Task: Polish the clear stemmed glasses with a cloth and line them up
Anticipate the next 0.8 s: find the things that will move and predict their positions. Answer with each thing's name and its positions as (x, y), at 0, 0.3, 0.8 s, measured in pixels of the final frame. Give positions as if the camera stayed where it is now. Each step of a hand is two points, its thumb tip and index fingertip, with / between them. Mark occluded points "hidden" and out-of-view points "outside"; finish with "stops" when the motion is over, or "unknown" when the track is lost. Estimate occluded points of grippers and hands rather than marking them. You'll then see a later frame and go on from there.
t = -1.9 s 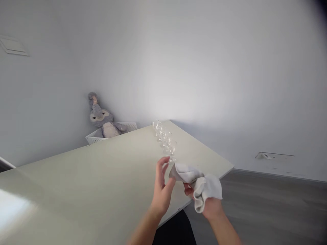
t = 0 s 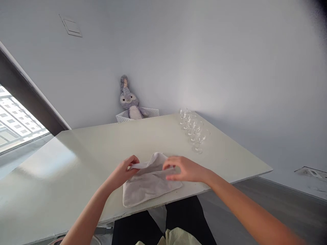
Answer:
light grey cloth: (151, 182) (151, 180) (147, 174)
left hand: (138, 166)/(138, 167) (138, 162)/(139, 160) (125, 169)/(129, 168)
right hand: (169, 179)/(164, 171) (158, 163)/(158, 158) (162, 166)/(156, 168)

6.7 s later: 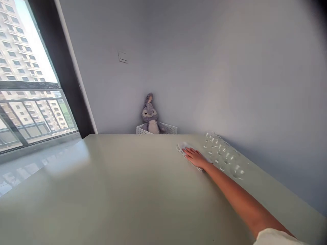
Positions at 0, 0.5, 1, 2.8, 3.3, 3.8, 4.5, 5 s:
light grey cloth: (189, 154) (155, 215) (154, 221) stops
clear stemmed glass: (237, 173) (237, 173) (237, 173) hidden (63, 170) stops
clear stemmed glass: (227, 162) (227, 162) (227, 162) (227, 162) (227, 162) (226, 163) (112, 149) (84, 155)
right hand: (184, 155)/(182, 149) outside/(153, 227) outside/(187, 216) unknown

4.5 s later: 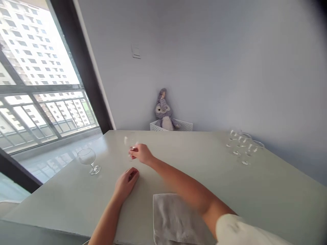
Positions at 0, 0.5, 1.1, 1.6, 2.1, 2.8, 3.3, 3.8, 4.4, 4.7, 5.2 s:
clear stemmed glass: (131, 145) (106, 149) (101, 151) stops
clear stemmed glass: (249, 153) (249, 153) (249, 153) (249, 153) (249, 154) (215, 145) (127, 137) (112, 144) stops
right hand: (129, 152)/(130, 152) (104, 155)/(106, 154) (99, 156)/(101, 155) (170, 151)/(168, 149) (251, 158)/(254, 156) (208, 149)/(208, 149) (124, 141)/(125, 141) (110, 148)/(111, 147) (126, 143)/(126, 143) (196, 133)/(193, 133) (241, 143)/(241, 143)

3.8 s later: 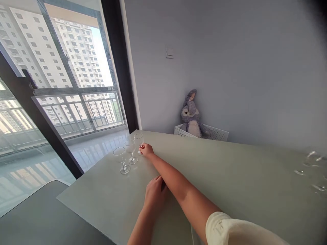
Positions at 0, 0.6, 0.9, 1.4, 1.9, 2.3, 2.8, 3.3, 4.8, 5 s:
clear stemmed glass: (322, 178) (322, 178) (322, 178) (326, 172) (258, 145) (162, 133) (146, 137) (144, 138) stops
clear stemmed glass: (308, 162) (308, 162) (308, 162) (308, 162) (308, 162) (308, 162) (308, 162) (308, 162) (303, 159) (290, 153)
right hand: (138, 148)/(138, 147) (156, 146)/(155, 146) (256, 149)/(248, 147) outside (253, 147)/(250, 147) (159, 134)/(159, 134) (144, 137)/(145, 137) (142, 138)/(143, 138) (296, 160)/(298, 159) (278, 154)/(280, 153)

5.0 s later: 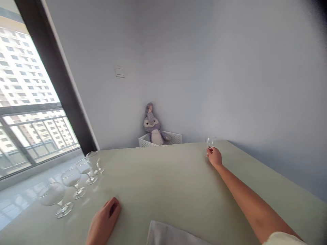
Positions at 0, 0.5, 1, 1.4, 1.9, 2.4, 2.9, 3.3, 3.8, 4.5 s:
light grey cloth: (171, 236) (171, 236) (171, 236) (171, 236) (171, 236) (179, 228) (187, 221) (192, 221) (193, 222) (208, 173)
clear stemmed glass: (56, 198) (56, 198) (56, 198) (56, 198) (56, 198) (56, 198) (55, 200) (55, 199) (73, 186) (179, 187)
clear stemmed glass: (211, 146) (127, 146) (108, 153) (105, 156) stops
left hand: (120, 203)/(117, 211) (117, 209)/(118, 214) (120, 210)/(124, 212) (120, 209)/(124, 211) (118, 209)/(118, 213) (113, 208)/(114, 211) (59, 205)/(49, 206) (67, 195)/(52, 197) (86, 188)/(73, 183) (179, 195)/(175, 181)
right hand: (206, 148)/(207, 146) (122, 150)/(123, 149) (106, 157)/(108, 155) (102, 159)/(104, 157) (139, 163)/(138, 164) unknown

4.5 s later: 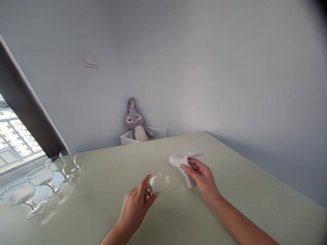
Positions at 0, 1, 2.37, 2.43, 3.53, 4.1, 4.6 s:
light grey cloth: (186, 165) (166, 200) (174, 195) (175, 195) (171, 192) (168, 193) hidden
clear stemmed glass: (155, 184) (154, 211) (155, 192) (157, 195) (152, 211) (158, 197) (159, 220)
left hand: (154, 192)/(151, 178) (153, 220)/(155, 217) (153, 197)/(154, 179) (154, 198)/(156, 182) (154, 218)/(144, 222) (159, 204)/(159, 186) (159, 223)/(150, 229)
right hand: (184, 166)/(182, 163) (175, 237)/(156, 229) unknown

